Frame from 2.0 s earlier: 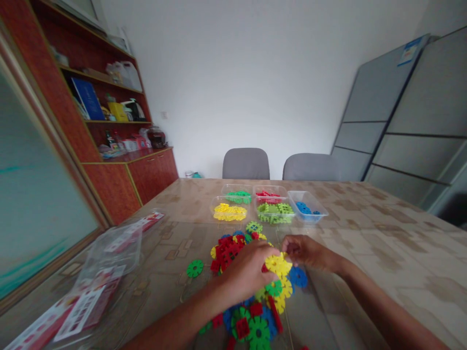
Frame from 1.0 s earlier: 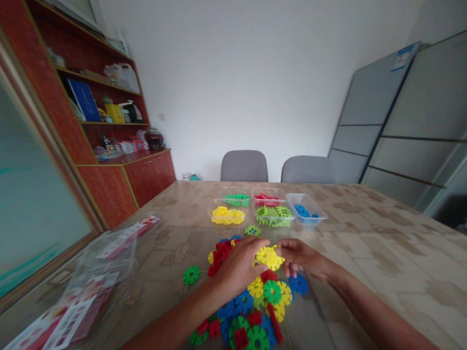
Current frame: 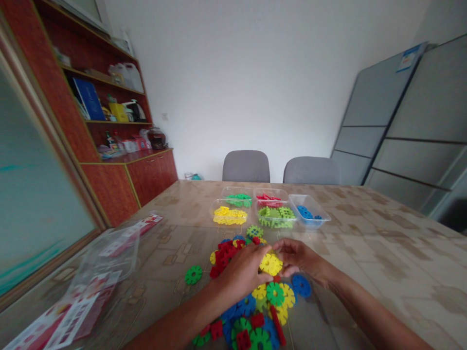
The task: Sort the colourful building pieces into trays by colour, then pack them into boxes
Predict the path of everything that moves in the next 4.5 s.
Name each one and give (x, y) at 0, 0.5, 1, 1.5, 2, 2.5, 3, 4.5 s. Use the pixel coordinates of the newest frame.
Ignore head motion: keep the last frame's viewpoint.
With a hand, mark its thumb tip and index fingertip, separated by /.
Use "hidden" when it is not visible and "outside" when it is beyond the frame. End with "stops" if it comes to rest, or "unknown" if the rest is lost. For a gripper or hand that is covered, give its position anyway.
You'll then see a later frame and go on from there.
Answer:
bunch of yellow snowflake discs: (271, 264) (265, 257) (231, 212) hidden hidden hidden hidden hidden
left hand: (271, 282)/(273, 249) (266, 268)/(268, 246) (238, 198)/(236, 195) (223, 235)/(228, 230) (235, 263)/(243, 252) (228, 274)/(233, 257) (226, 246)/(222, 248) (229, 272)/(243, 232)
right hand: (275, 254)/(275, 251) (280, 240)/(285, 243) (281, 247)/(284, 248) (275, 245)/(277, 250) (273, 263)/(272, 256) (269, 253)/(265, 250) (256, 276)/(257, 271) (246, 267)/(246, 252)

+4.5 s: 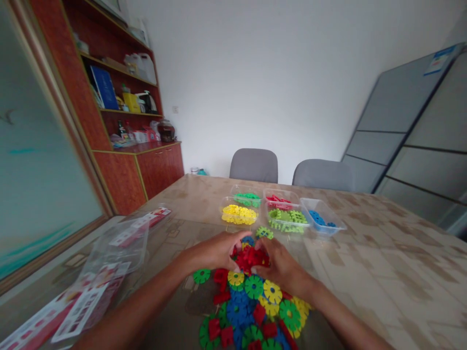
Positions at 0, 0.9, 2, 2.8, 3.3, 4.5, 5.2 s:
bunch of red building pieces: (248, 258) (247, 263) (291, 201) hidden hidden hidden hidden
yellow snowflake disc: hidden hidden hidden hidden hidden (253, 283) (257, 271)
bunch of yellow snowflake discs: hidden hidden hidden (294, 280) (294, 276) (306, 295) (298, 289)
left hand: (240, 274)/(254, 233) (234, 246)/(241, 236) (230, 242)/(237, 235) (245, 267)/(254, 255) (256, 296)/(264, 287) (249, 284)/(256, 280) (257, 274)/(267, 267)
right hand: (257, 270)/(258, 255) (242, 278)/(242, 248) (288, 208)/(287, 202) (301, 281)/(288, 267) (295, 274)/(291, 277) (310, 297)/(305, 288) (298, 283)/(303, 289)

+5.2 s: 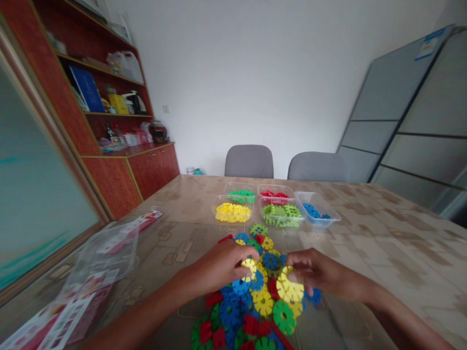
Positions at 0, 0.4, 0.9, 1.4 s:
yellow snowflake disc: (249, 269) (247, 274) (252, 278) (253, 281)
bunch of yellow snowflake discs: (290, 285) (289, 279) (298, 300) (289, 290)
left hand: (249, 272)/(259, 264) (245, 271)/(253, 273) (249, 272)/(257, 274) (250, 276)/(260, 277)
right hand: (289, 280)/(294, 285) (285, 273)/(289, 279) (302, 306)/(288, 288) (296, 291)/(280, 282)

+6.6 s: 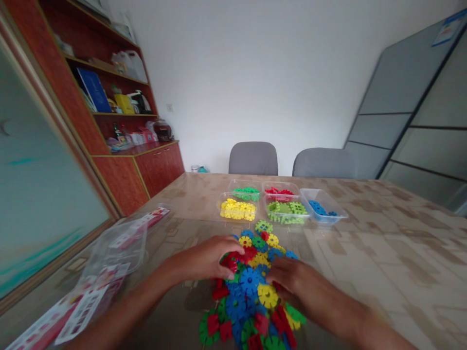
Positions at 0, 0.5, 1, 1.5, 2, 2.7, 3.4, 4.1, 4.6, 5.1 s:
bunch of red rods and small pieces: (231, 262) (215, 265) (212, 257) (217, 265) (223, 273) (217, 288) (215, 297) (232, 276) (245, 240) (271, 180)
bunch of red square toothed plates: (247, 255) (249, 265) (276, 251) (286, 270) (287, 272) (257, 322) (257, 315) (283, 279) (290, 255) (292, 185)
left hand: (235, 278)/(248, 255) (216, 282)/(228, 257) (215, 263)/(221, 252) unknown
right hand: (276, 291)/(269, 298) (250, 292)/(242, 255) (268, 251)/(263, 250) (276, 268)/(272, 269) (278, 265)/(274, 261) (260, 330)/(241, 317) (255, 333)/(245, 324) (276, 269)/(277, 271) (284, 242)/(287, 246) (290, 179)/(289, 182)

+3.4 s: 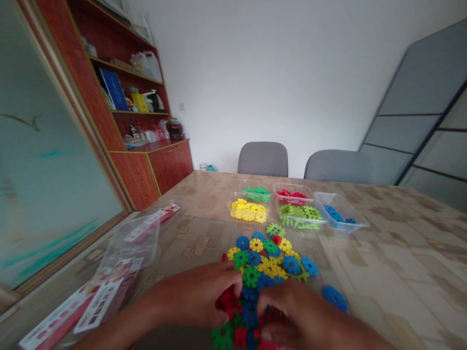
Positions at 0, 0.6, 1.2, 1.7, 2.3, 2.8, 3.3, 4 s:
bunch of red rods and small pieces: (228, 300) (246, 280) (261, 244) (286, 181) hidden hidden hidden hidden
bunch of red square toothed plates: (272, 325) (300, 288) (308, 263) (307, 188) hidden hidden hidden hidden
left hand: (220, 321)/(235, 306) (236, 294)/(245, 278) (265, 247)/(266, 244) (294, 181)/(294, 180) (262, 237)/(267, 232) (240, 255)/(249, 247) (238, 271)/(247, 261) (246, 297)/(249, 298)
right hand: (270, 344)/(259, 333) (293, 277)/(293, 279) (302, 249)/(304, 253) (306, 181)/(304, 185) (321, 242)/(314, 242) (292, 244)/(279, 234) (292, 253)/(288, 260) (300, 270)/(294, 275)

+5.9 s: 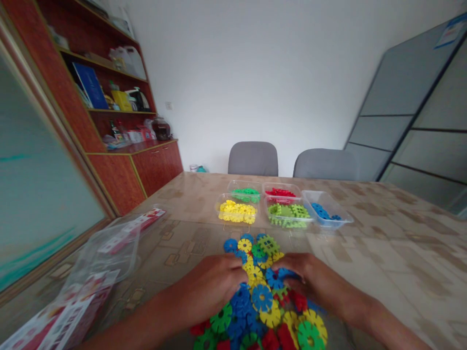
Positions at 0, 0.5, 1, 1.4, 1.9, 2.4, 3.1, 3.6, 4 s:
blue snowflake disc: (241, 297) (241, 298) (240, 297) (238, 298) (237, 282) (247, 280) (265, 267) (318, 212) (271, 257)
bunch of blue snowflake discs: (277, 278) (276, 277) (279, 276) (265, 298) (266, 296) (263, 297) (272, 290) (317, 228) (276, 277)
left hand: (245, 283)/(249, 291) (245, 330)/(254, 291) (234, 328)/(245, 291) (234, 320)/(243, 294) (236, 292)/(240, 288) (251, 301)/(250, 279) (255, 280)/(256, 273) (244, 278)/(254, 275) (244, 275)/(254, 273)
right hand: (284, 285)/(270, 281) (280, 282)/(268, 274) (283, 282)/(284, 279) (276, 306)/(262, 291) (275, 305)/(278, 292) (264, 303)/(263, 293) (274, 285)/(270, 281) (316, 224)/(319, 226) (276, 267)/(282, 271)

